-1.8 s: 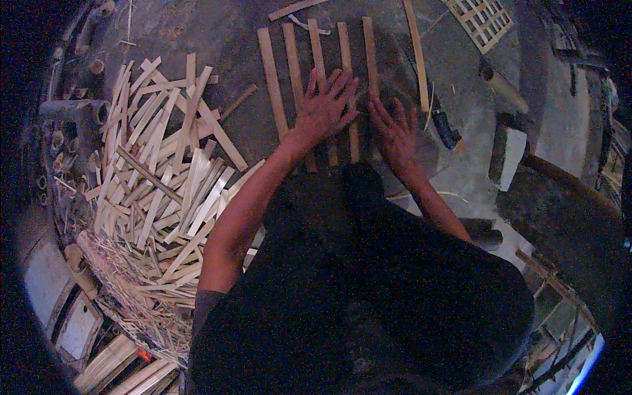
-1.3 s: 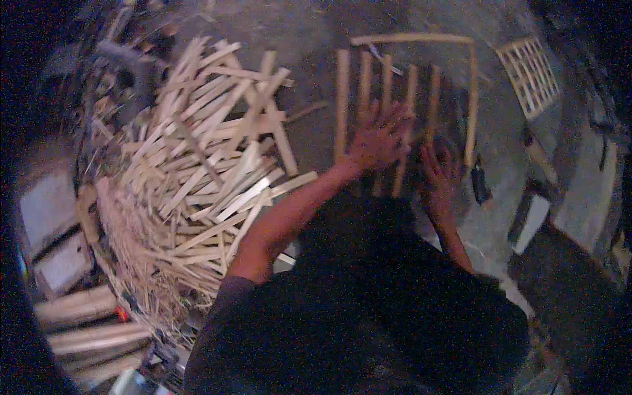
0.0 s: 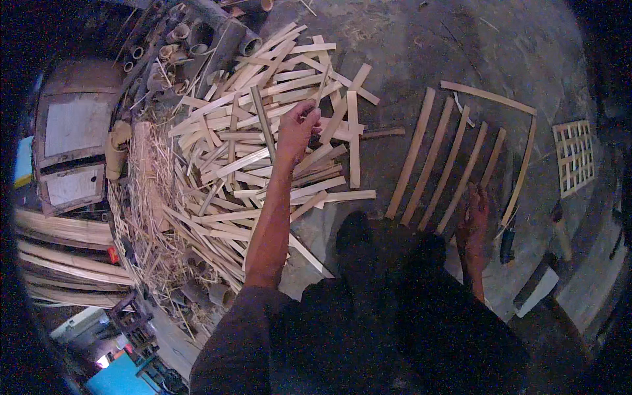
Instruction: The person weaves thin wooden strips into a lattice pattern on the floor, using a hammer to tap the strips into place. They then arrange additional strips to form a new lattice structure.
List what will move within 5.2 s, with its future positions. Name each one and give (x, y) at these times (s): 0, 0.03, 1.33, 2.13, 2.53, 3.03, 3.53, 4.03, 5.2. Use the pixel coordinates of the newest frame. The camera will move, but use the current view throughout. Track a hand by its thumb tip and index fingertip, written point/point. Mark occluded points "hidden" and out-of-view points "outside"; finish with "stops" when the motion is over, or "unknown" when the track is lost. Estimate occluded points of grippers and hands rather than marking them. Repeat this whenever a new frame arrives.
flat tan bamboo strip: (487, 178) (487, 178) (487, 178) (487, 178) (487, 178) (487, 178) (487, 178) (487, 178) (477, 191)
pale bamboo strip: (318, 101) (318, 101) (427, 153) (421, 210) (415, 218) (416, 223) (415, 223) (422, 225) (427, 228)
light tan bamboo strip: hidden hidden (332, 126) (324, 151) stops
left hand: (314, 106)/(319, 106) (314, 108)/(319, 107) (351, 153)/(347, 144) (385, 193)/(381, 186) (381, 205)/(377, 199) (384, 208)/(379, 205) (384, 208)/(380, 204) (387, 210)/(381, 207) (381, 206)/(376, 204)
right hand: (466, 204)/(472, 184) (465, 203)/(471, 184) (434, 205)/(431, 197) (454, 229)/(452, 228) (450, 233)/(453, 229) (449, 237)/(454, 231) (449, 236)/(457, 232) (458, 237)/(462, 233) (458, 221)/(467, 218)

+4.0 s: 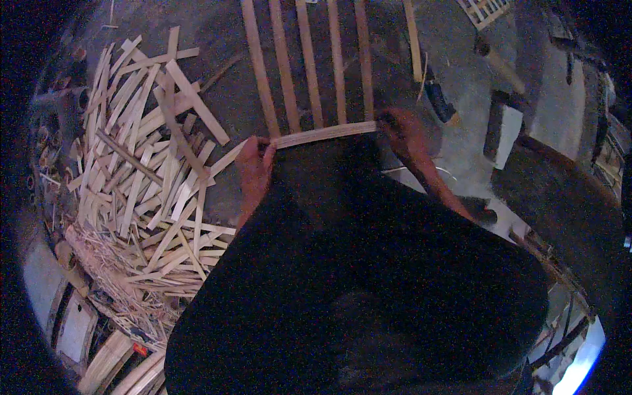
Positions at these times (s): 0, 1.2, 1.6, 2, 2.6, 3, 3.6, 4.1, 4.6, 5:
left hand: (276, 144)/(269, 145) (270, 144)/(265, 145) (273, 143)/(267, 146) (268, 145)/(257, 141) (262, 140)/(253, 126) (281, 111)/(265, 107) (291, 64)/(267, 66) (299, 84)/(279, 86) (299, 82)/(279, 85) (297, 89)/(277, 75)
right hand: (381, 122)/(383, 115) (371, 105)/(380, 97) (372, 105)/(379, 92) (371, 102)/(375, 93) (299, 87)/(305, 79) (310, 77)/(327, 72) (302, 76)/(321, 71) stops

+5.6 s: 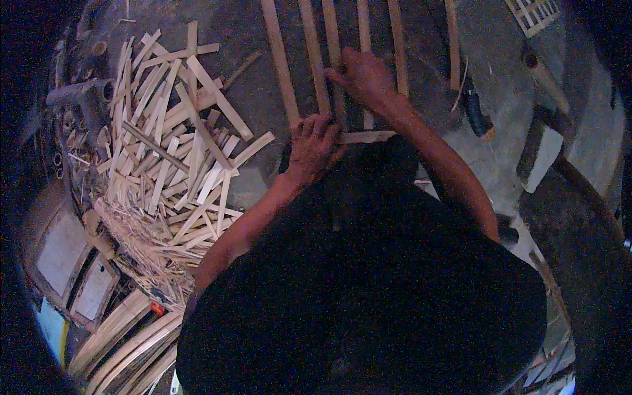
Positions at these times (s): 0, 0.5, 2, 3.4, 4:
flat tan bamboo strip: (365, 47) (365, 47) (365, 47) (371, 61) (376, 68)
right hand: (324, 73)/(348, 65) (333, 68)/(351, 61) (339, 74)/(355, 65) (361, 54)/(381, 37) (375, 56)/(381, 39)

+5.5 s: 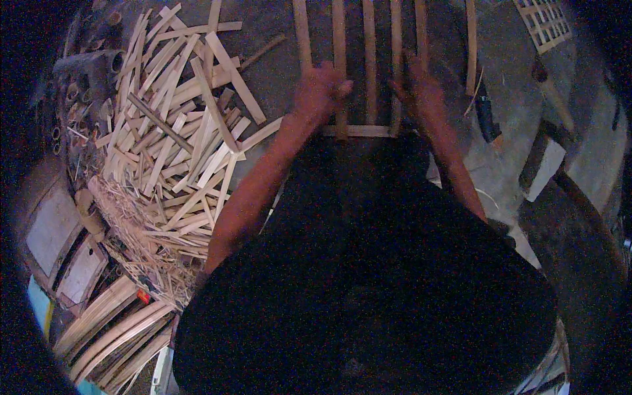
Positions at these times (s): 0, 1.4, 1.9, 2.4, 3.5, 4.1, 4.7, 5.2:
light tan bamboo strip: (214, 112) (214, 112) (214, 112) (224, 111) (378, 115) (370, 126) stops
left hand: (352, 87)/(334, 80) (347, 83)/(329, 77) (351, 108)/(338, 98) (251, 125)/(237, 121) (328, 121)/(332, 104) (318, 118)/(315, 113) (321, 120)/(315, 121) (325, 124)/(319, 125)
right hand: (392, 80)/(406, 51) (393, 79)/(405, 51) (416, 82)/(423, 56) (403, 80)/(406, 62) (425, 105)/(421, 101) (425, 128)/(423, 123) (420, 128)/(423, 125) (420, 132)/(425, 125)

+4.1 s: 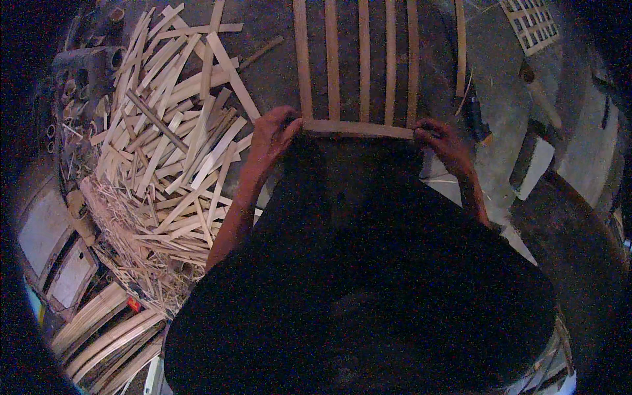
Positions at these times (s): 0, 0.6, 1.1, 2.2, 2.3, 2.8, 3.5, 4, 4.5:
wide pale bamboo strip: (234, 77) (234, 77) (234, 77) (225, 74) (244, 63) (300, 56) (429, 26) (420, 12) (397, 9)
long curved bamboo strip: (461, 38) (461, 38) (461, 38) (461, 38) (461, 38) (461, 38) (461, 38) (479, 48) (479, 52)
left hand: (300, 122)/(297, 118) (304, 125)/(298, 127) (308, 129)/(302, 130) (247, 106)/(238, 97) (268, 93)/(263, 86) (308, 51)/(307, 48) (416, 51)/(407, 39) (412, 47)/(406, 38) (380, 36)/(352, 19)
right hand: (418, 132)/(415, 127) (412, 132)/(415, 129) (412, 137)/(417, 129) (370, 110)/(371, 103) (337, 104)/(337, 101) (348, 108)/(347, 90) (446, 55)/(447, 49) (442, 44)/(435, 40) (429, 33)/(426, 27)

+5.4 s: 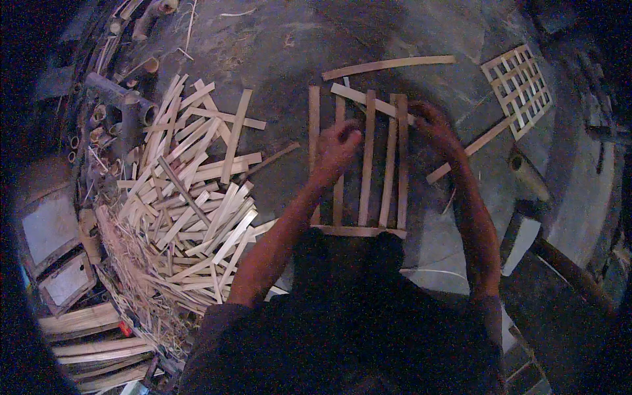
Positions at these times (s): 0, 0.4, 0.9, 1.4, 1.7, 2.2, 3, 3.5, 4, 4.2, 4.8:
wide pale bamboo strip: (373, 103) (361, 96) (360, 95) (359, 102) (365, 123) (363, 159) (364, 193) (364, 199) (364, 200) (362, 201) (357, 201)
left hand: (357, 132)/(349, 120) (320, 116)/(305, 91) (321, 113)/(306, 90) (362, 120)/(346, 96) (370, 140)/(355, 117) (362, 179)/(352, 155) (352, 206)/(351, 188) (348, 211)/(350, 195) (348, 212)/(347, 196) (339, 213)/(340, 196) (326, 212)/(328, 194)
right hand: (412, 119)/(408, 103) (409, 108)/(410, 84) (404, 100)/(408, 75) (416, 112)/(414, 103) (426, 122)/(425, 114) (419, 161)/(419, 153) (415, 194)/(416, 186) (411, 202)/(414, 193) (412, 204)/(413, 196) (411, 205)/(412, 198) (391, 215)/(394, 195)

